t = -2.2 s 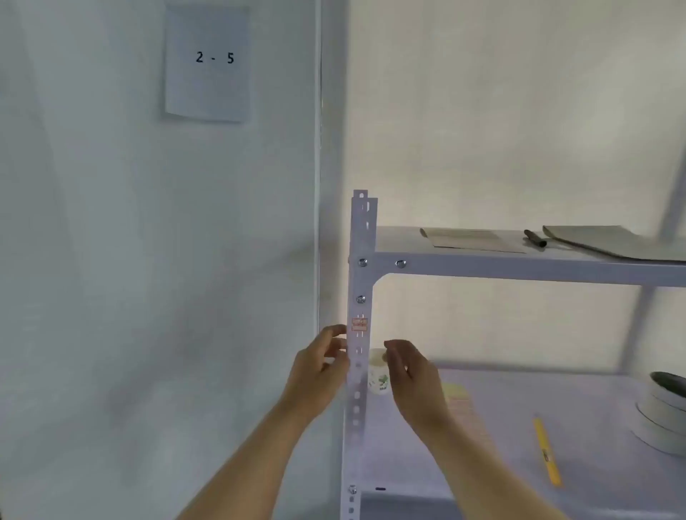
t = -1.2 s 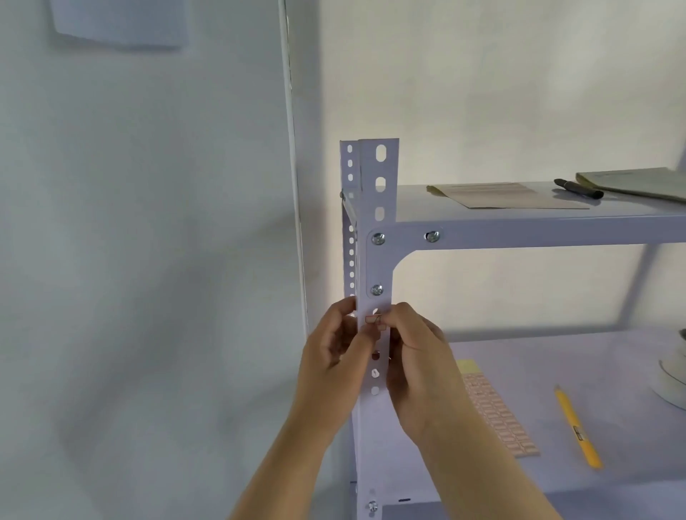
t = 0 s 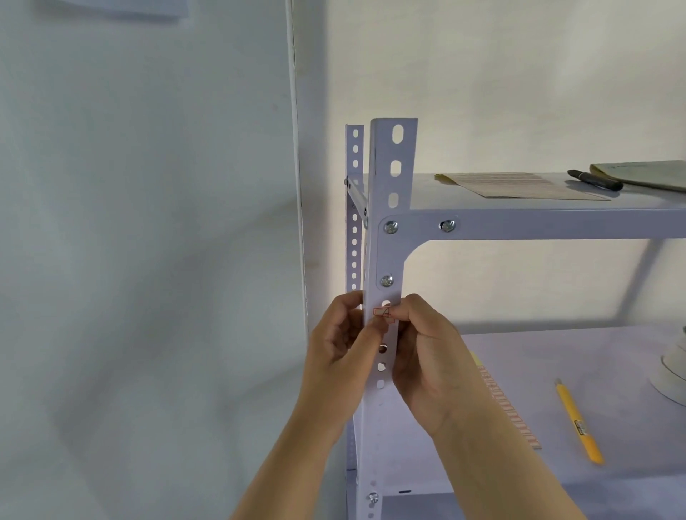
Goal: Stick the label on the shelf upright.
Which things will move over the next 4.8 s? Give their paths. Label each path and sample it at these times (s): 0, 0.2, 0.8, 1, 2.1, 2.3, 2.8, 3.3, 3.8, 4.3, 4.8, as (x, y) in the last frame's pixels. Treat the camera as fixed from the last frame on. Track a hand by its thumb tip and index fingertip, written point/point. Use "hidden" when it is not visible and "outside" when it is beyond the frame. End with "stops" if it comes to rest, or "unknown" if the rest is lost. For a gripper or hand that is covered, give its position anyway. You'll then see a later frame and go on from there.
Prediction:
small red-bordered label (old): (382, 314) (382, 314) (382, 314) (382, 314) (381, 313) (381, 314) (382, 314) (384, 329) (386, 332) (385, 346) (397, 349)
left hand: (383, 315)/(390, 294) (385, 313)/(389, 296) (384, 317)/(390, 298) (381, 317)/(391, 300) (378, 317)/(387, 294) (378, 321)/(389, 296) (384, 319)/(383, 292) (377, 329)/(374, 291) (373, 330)/(374, 315) (371, 344)/(377, 338) (380, 348)/(399, 338)
right hand: (381, 316)/(357, 318) (381, 317)/(363, 310) (382, 314)/(356, 315) (382, 315)/(357, 311) (395, 308)/(401, 312) (392, 312)/(401, 319) (398, 312)/(397, 316) (394, 326)/(396, 334) (394, 334)/(394, 336) (396, 356)/(393, 355) (413, 349)/(411, 350)

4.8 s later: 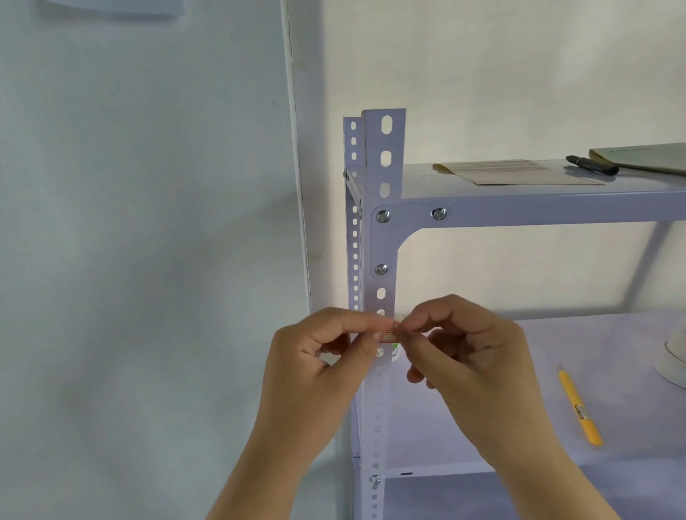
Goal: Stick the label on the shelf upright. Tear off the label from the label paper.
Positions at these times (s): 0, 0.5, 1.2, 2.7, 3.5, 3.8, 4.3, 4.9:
small red-bordered label (old): (390, 333) (397, 331) (410, 330) (507, 342) (433, 309) (408, 307) hidden hidden
left hand: (374, 333)/(391, 323) (386, 339)/(394, 320) (400, 340)/(411, 333) (495, 345)/(514, 341) (427, 314)/(435, 309) (405, 308)/(411, 306) (395, 309)/(395, 304) (458, 360)/(437, 343)
right hand: (406, 333)/(402, 333) (400, 338)/(392, 331) (419, 336)/(418, 345) (514, 346)/(514, 349) (442, 309)/(435, 312) (454, 316)/(447, 317) (492, 326)/(484, 324) (501, 358)/(488, 344)

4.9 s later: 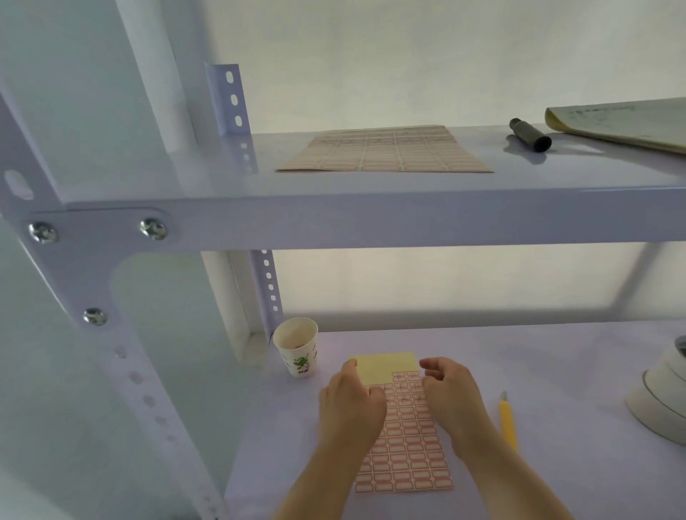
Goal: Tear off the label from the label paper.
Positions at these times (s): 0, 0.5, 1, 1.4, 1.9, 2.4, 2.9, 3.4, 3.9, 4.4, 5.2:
sheet of red labels with yellow backing: (400, 422) (401, 418) (396, 409) (395, 404) (390, 398) (386, 402) (388, 399) (389, 402) (386, 404) (388, 407) (389, 400)
small red-bordered label (new): (400, 376) (400, 374) (409, 361) (398, 352) (400, 344) (396, 353) (398, 348) (393, 348) (397, 349) (399, 349) (394, 352)
left hand: (372, 384)/(356, 358) (386, 390)/(360, 350) (383, 378)/(353, 335) (391, 368)/(385, 352) (385, 353)/(388, 349) (390, 351)/(396, 355) (387, 348)/(398, 349) (383, 344)/(397, 348) (391, 345)/(401, 356) (390, 346)/(400, 356) (388, 350)/(392, 353)
right hand: (427, 383)/(419, 362) (426, 378)/(418, 367) (423, 360)/(421, 353) (417, 346)/(409, 343) (393, 354)/(397, 354) (393, 357)/(399, 361) (401, 348)/(400, 361) (393, 354)/(396, 354) (398, 358)/(401, 361) (396, 355)/(401, 363) (397, 357)/(395, 366)

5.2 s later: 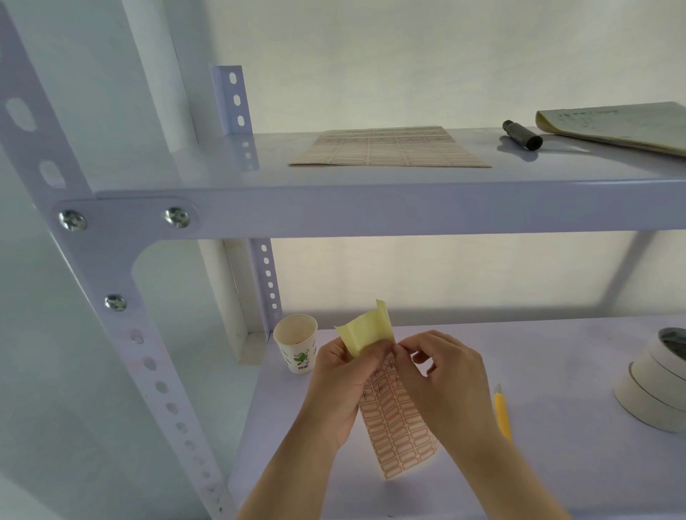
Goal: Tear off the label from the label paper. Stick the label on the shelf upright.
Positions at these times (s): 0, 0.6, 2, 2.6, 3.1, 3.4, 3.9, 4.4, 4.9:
sheet of red labels with yellow backing: (388, 393) (386, 396) (408, 432) stops
small red-bordered label (new): (394, 345) (398, 344) (438, 354) (431, 344) (410, 352) (402, 357) (378, 381) (376, 405) (265, 433)
left hand: (388, 343)/(392, 346) (381, 343)/(389, 342) (379, 358)/(350, 327) (421, 357)/(435, 352) (406, 350)/(411, 356) (393, 352)/(398, 364) (364, 371)/(369, 387) (356, 400)/(365, 417) (240, 426)/(248, 460)
right hand: (397, 350)/(395, 359) (402, 349)/(398, 359) (440, 361)/(438, 373) (431, 355)/(427, 361) (421, 368)/(408, 360) (409, 354)/(409, 343) (392, 381)/(379, 382) (392, 404)/(380, 391) (283, 428)/(288, 417)

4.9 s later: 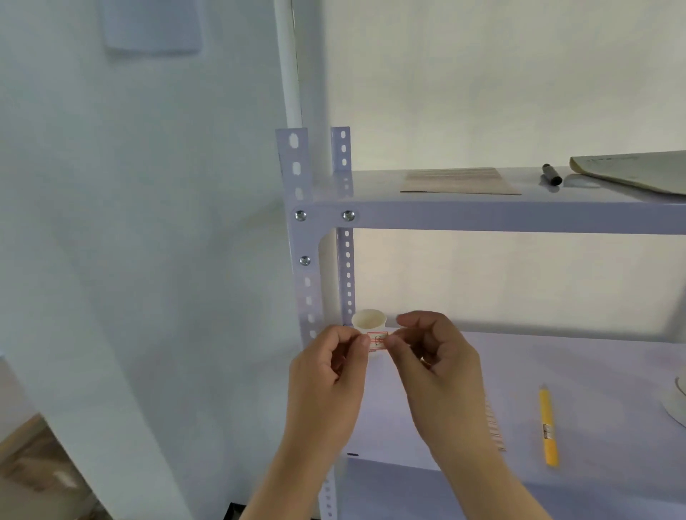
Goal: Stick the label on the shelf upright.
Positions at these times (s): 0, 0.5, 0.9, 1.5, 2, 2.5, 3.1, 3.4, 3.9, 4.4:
small red-bordered label (new): (377, 341) (300, 297) (303, 292) (300, 290) (302, 289) stops
left hand: (363, 336)/(370, 349) (290, 296)/(292, 309) (295, 285)/(297, 299) (300, 284)/(298, 296) (303, 286)/(294, 300) (302, 288)/(285, 284) (303, 278)/(293, 271) (300, 294)/(296, 273) (303, 284)/(296, 278) (303, 292)/(287, 262)
right hand: (389, 337)/(395, 327) (309, 294)/(318, 292) (312, 287)/(321, 287) (309, 288)/(312, 294) (310, 287)/(311, 288) (315, 294)/(316, 287) (320, 283)/(319, 287) (320, 297)/(319, 285) (314, 286)/(316, 289) (324, 296)/(319, 289)

